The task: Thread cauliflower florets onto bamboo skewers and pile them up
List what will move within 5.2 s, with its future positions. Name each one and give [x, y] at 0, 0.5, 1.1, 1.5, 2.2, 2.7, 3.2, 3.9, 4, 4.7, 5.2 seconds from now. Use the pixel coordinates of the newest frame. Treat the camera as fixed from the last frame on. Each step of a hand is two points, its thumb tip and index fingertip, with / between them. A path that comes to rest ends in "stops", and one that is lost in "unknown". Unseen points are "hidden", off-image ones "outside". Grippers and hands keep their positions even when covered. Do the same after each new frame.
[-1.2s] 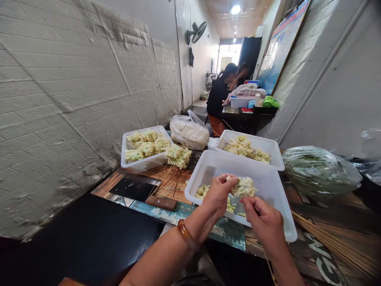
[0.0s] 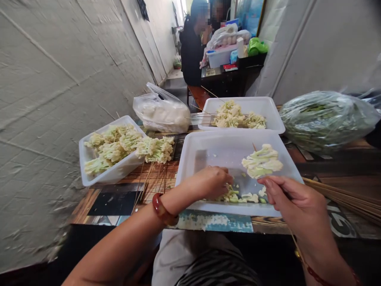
bamboo skewer full of cauliflower: [262, 162] [261, 162] [245, 165] [238, 166] [231, 171] [233, 173] [234, 173] [235, 175] [235, 174] [236, 168] [230, 164]
small green-stemmed cauliflower floret: hidden [233, 175] [221, 161] [214, 162] [213, 164] [211, 165] [211, 165] [216, 168] [216, 168] [228, 165] hidden
left hand: [227, 190]/[231, 191] [230, 180]/[235, 178] [221, 161]/[223, 160] [215, 165]/[217, 163] [216, 165]/[216, 166] [215, 164]/[213, 168] [215, 165]/[213, 169] [219, 170]/[216, 174] [219, 171]/[217, 174] [201, 157]/[216, 159] [219, 174]/[219, 157]
right hand: [266, 184]/[259, 183] [263, 180]/[257, 182] [251, 188]/[247, 187] [244, 195]/[240, 196] [239, 198]/[232, 196] [240, 199]/[234, 197] [238, 199]/[233, 198] [239, 200]/[236, 202] [239, 200]/[236, 202] [244, 193]/[237, 198] [242, 192]/[236, 193]

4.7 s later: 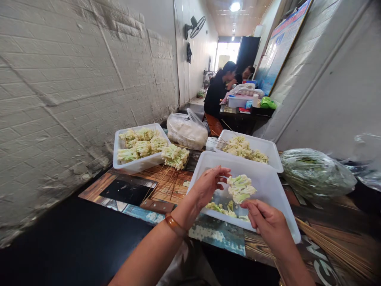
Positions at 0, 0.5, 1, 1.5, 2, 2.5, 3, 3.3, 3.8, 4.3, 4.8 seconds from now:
bamboo skewer full of cauliflower: [240, 189] [236, 184] [247, 172] [236, 159] [210, 151] [172, 151] [176, 154] [175, 151] stops
bundle of bamboo skewers: [335, 251] [335, 251] [335, 251] [335, 251] [335, 251] [335, 251] [335, 251] [335, 251] [335, 251] [335, 251] [369, 252]
left hand: [223, 166]/[231, 172] [235, 181]/[234, 172] [226, 173]/[227, 173] [224, 215]/[225, 219] [192, 197]/[189, 206] [153, 178]/[152, 184] [156, 178]/[155, 184] [155, 176]/[157, 177] [224, 185]/[225, 183] [221, 180]/[222, 180] [225, 179]/[223, 178]
right hand: [249, 203]/[241, 209] [247, 202]/[240, 205] [256, 194]/[249, 194] [227, 183]/[224, 182] [206, 188]/[209, 178] [211, 196]/[215, 185] [211, 197]/[212, 186] [210, 198]/[211, 186] [266, 212]/[256, 201] [297, 224]/[295, 210] [331, 217]/[331, 208]

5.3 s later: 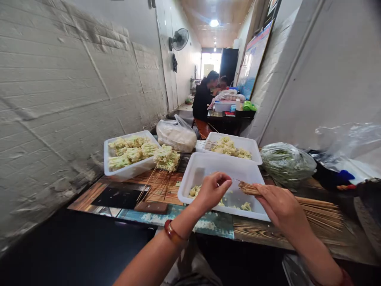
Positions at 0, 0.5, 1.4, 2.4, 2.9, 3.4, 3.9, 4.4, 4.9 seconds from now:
bundle of bamboo skewers: [292, 203] [286, 194] [299, 200] [291, 197] [312, 218] [282, 210] [284, 212] [287, 216] [287, 216]
single bamboo skewer: hidden hidden hidden [264, 200] [220, 177] [207, 169] [232, 181] [246, 180] [249, 175]
left hand: [231, 181]/[232, 184] [230, 181]/[227, 186] [255, 204]/[254, 208] [252, 221]/[252, 223] [214, 185]/[212, 193] [207, 179]/[204, 186] [221, 185]/[218, 191] [204, 194]/[208, 202] [209, 176]/[216, 182]
right hand: [260, 197]/[254, 185] [251, 192]/[245, 184] [302, 158]/[293, 164] [309, 174]/[306, 179] [317, 183]/[311, 185] [265, 184]/[268, 185] [250, 180]/[244, 173] [249, 184]/[246, 180] [253, 181]/[250, 176]

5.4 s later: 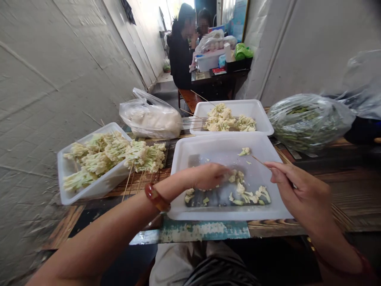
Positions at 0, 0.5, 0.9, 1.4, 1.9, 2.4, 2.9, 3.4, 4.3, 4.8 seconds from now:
single bamboo skewer: [265, 164] [266, 165] [266, 165] [264, 166] [261, 173] [227, 191] [216, 188] [207, 190] stops
handful of loose cauliflower florets: [253, 196] [243, 170] [238, 155] [238, 156] [227, 161] [210, 168] stops
thick-stemmed cauliflower floret: hidden hidden hidden hidden [227, 167] [210, 185] [202, 193] [196, 188] [199, 187] [200, 190]
right hand: [274, 172]/[265, 165] [273, 173]/[264, 166] [274, 173]/[265, 166] [273, 175]/[264, 167] [272, 184]/[259, 172] [236, 202]/[223, 189] [223, 203]/[213, 187] [215, 205]/[206, 189] [217, 206]/[203, 189] [218, 205]/[206, 190]

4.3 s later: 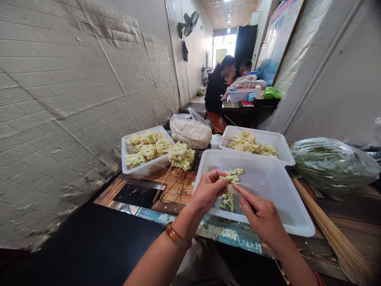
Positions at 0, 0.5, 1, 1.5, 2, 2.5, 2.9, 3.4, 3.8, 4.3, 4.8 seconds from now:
single bamboo skewer: [235, 187] [236, 188] [236, 187] [235, 185] [235, 187] [237, 190] [240, 192] [238, 188] [246, 186] [255, 184] [255, 185]
thick-stemmed cauliflower floret: [232, 180] [232, 182] [233, 181] [233, 180] [232, 181] [234, 184] [237, 186] [235, 183] [243, 181] [251, 181] [252, 180]
left hand: [233, 179]/[229, 180] [238, 184]/[231, 185] [235, 181]/[232, 183] [234, 181]/[230, 182] [234, 182]/[230, 184] [238, 185]/[232, 186] [240, 187]/[234, 188] [238, 175]/[236, 181] [247, 180]/[243, 187] [223, 183]/[224, 185] [221, 191]/[221, 194]
right hand: [242, 199]/[232, 185] [243, 200]/[233, 187] [244, 199]/[234, 187] [244, 199]/[233, 185] [242, 200]/[233, 188] [243, 198]/[235, 193] [242, 197]/[237, 197] [243, 192]/[237, 191] [246, 187]/[239, 191] [259, 186]/[251, 188] [259, 187]/[251, 190]

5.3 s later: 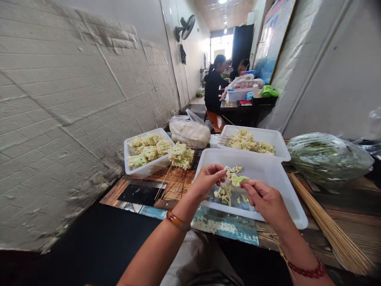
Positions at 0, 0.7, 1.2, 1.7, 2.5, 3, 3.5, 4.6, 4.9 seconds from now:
single bamboo skewer: [242, 184] [239, 187] [236, 189] [236, 190] [237, 189] [237, 189] [238, 189] [246, 180] [244, 181]
thick-stemmed cauliflower floret: [239, 180] [241, 181] [237, 183] [236, 184] [237, 184] [238, 184] [239, 183] [246, 175] [245, 176]
small pale cauliflower floret: [225, 172] [221, 172] [222, 173] [221, 174] [224, 176] [225, 178] [230, 180] [244, 171] [243, 172]
left hand: [228, 170]/[225, 174] [224, 172]/[224, 173] [224, 173]/[223, 174] [223, 173]/[222, 173] [227, 175]/[224, 177] [224, 173]/[227, 177] [230, 179]/[228, 185] [212, 188]/[213, 192] unknown
right hand: [244, 187]/[240, 189] [238, 190]/[233, 193] [235, 192]/[231, 198] [234, 192]/[233, 203] [234, 191]/[233, 201] [234, 193]/[231, 196] [235, 191]/[233, 195] [242, 184]/[236, 184] [240, 185]/[236, 184]

